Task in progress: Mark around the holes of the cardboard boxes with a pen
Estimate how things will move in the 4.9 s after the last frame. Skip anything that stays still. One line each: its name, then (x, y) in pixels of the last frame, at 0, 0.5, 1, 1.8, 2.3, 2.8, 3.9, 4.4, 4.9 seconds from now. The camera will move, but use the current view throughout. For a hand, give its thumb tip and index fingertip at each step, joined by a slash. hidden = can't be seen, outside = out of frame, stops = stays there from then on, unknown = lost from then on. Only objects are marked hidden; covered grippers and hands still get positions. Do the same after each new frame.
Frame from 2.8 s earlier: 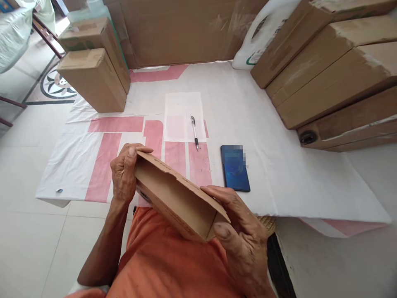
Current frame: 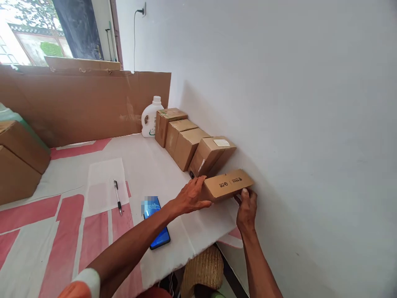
slim cardboard box with black logos: (227, 185) (193, 183) stops
plain cardboard box with a corner hole: (16, 175) (16, 175) (16, 175) (16, 175) (52, 177) (33, 277) outside (12, 262) (32, 259)
left hand: (212, 207)/(210, 177) (176, 191)/(165, 164) outside (12, 192)/(21, 191) (30, 196)/(49, 195) outside/(28, 276) outside outside outside/(5, 260)

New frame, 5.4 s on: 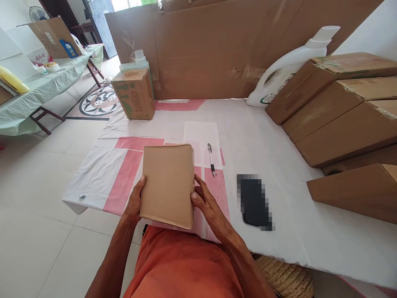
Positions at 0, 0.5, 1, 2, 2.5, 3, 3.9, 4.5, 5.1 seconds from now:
plain cardboard box with a corner hole: (167, 185) (171, 189) (181, 185) (189, 186) (177, 188) (161, 173) (167, 186) (175, 221) (196, 249)
left hand: (144, 174)/(158, 177) (137, 171)/(145, 164) (137, 158)/(151, 154) (172, 167)/(172, 154) (160, 137)/(158, 160) (137, 152)/(153, 158) (138, 173)/(142, 155) (166, 190)/(162, 174) (183, 212)/(184, 190)
right hand: (191, 191)/(191, 174) (198, 185)/(195, 174) (215, 176)/(200, 169) (221, 155)/(216, 183) (209, 149)/(215, 182) (183, 174)/(177, 171) (181, 212)/(187, 181) (202, 244)/(200, 209) (197, 228)/(211, 201)

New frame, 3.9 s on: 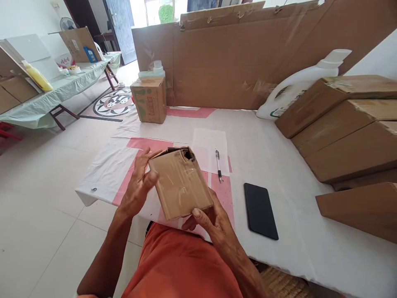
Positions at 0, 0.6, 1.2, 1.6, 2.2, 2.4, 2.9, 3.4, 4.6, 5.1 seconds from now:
plain cardboard box with a corner hole: (180, 182) (186, 212) (204, 234) (197, 240) (203, 244) (200, 244) (205, 240) (194, 238) (187, 223) (192, 225)
clear pen with black grip: (218, 166) (218, 166) (218, 166) (218, 166) (218, 166) (218, 166) (218, 166) (218, 166) (218, 166) (249, 172)
left hand: (157, 167)/(158, 153) (180, 185)/(176, 172) (195, 206)/(197, 186) (195, 206)/(194, 187) (208, 204)/(195, 190) (210, 207)/(193, 191) (204, 195)/(193, 187) (197, 192)/(189, 185) (182, 181)/(180, 175) (187, 184)/(189, 178)
right hand: (192, 207)/(196, 182) (211, 236)/(209, 207) (208, 219)/(221, 197) (208, 220)/(202, 209) (222, 236)/(214, 215) (215, 241)/(207, 216) (241, 234)/(234, 215) (210, 218)/(202, 193) (231, 177)/(233, 182) (239, 169)/(241, 175)

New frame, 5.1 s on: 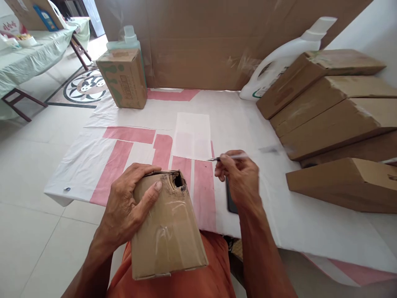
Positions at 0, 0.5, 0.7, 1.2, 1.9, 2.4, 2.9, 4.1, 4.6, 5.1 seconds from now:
plain cardboard box with a corner hole: (166, 226) (172, 252) (174, 250) (174, 252) (173, 247) (173, 241) (171, 244) (170, 238) (172, 236) (168, 235)
clear pen with black grip: (228, 157) (254, 264) (246, 255) (239, 265) (307, 229) (195, 170) (198, 178) stops
black smartphone: (231, 199) (231, 199) (231, 199) (231, 199) (231, 199) (231, 199) (238, 187) (285, 266) hidden outside
left hand: (161, 180)/(164, 172) (175, 211)/(179, 193) (179, 213)/(182, 194) (174, 207)/(181, 192) (169, 198)/(176, 186) (168, 194)/(173, 184) (167, 194)/(173, 183) (167, 187)/(170, 177) stops
right hand: (218, 155)/(221, 160) (215, 229)/(212, 227) (210, 226)/(207, 223) (210, 233)/(205, 237) (253, 195)/(250, 199) (188, 178)/(194, 182) (224, 197)/(242, 197) (316, 242)/(225, 232) outside (286, 256)/(205, 285)

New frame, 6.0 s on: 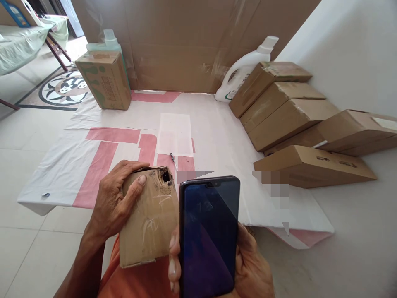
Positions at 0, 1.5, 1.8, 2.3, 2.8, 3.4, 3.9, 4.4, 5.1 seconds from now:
plain cardboard box with a corner hole: (148, 217) (151, 218) (150, 220) (149, 219) (151, 213) (151, 207) (158, 177) (144, 180) (124, 157)
black smartphone: (209, 237) (253, 216) (255, 203) (230, 192) (203, 177) stops
left hand: (145, 174)/(151, 167) (140, 173)/(149, 167) (139, 174)/(147, 167) (140, 173)/(147, 167) (139, 169)/(147, 163) (113, 167)/(133, 153) (128, 179)/(130, 164) (78, 177)/(109, 163) (89, 172)/(100, 162)
right hand: (229, 212)/(175, 230) (282, 203)/(228, 199) (275, 195)/(246, 192) (239, 182)/(228, 190) (206, 172)/(207, 179) (183, 220)/(185, 184) (178, 185)/(175, 168) (175, 171)/(155, 181) (134, 167)/(137, 172)

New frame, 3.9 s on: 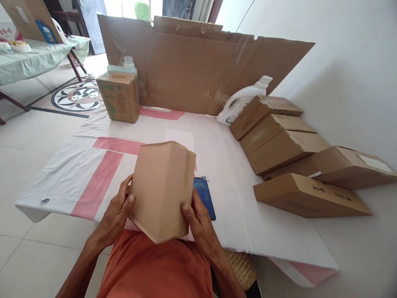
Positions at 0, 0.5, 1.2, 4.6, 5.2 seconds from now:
plain cardboard box with a corner hole: (163, 191) (149, 193) (127, 165) hidden (306, 215)
cardboard box with green print: (119, 98) (119, 98) (119, 98) (162, 165) (152, 177)
left hand: (134, 191)/(136, 175) (90, 184)/(117, 173) (94, 179)/(104, 170) (117, 198)/(131, 187) (123, 189)/(122, 171)
right hand: (182, 201)/(179, 184) (182, 188)/(159, 196) (140, 179)/(141, 184) (180, 196)/(187, 180) (180, 180)/(173, 178)

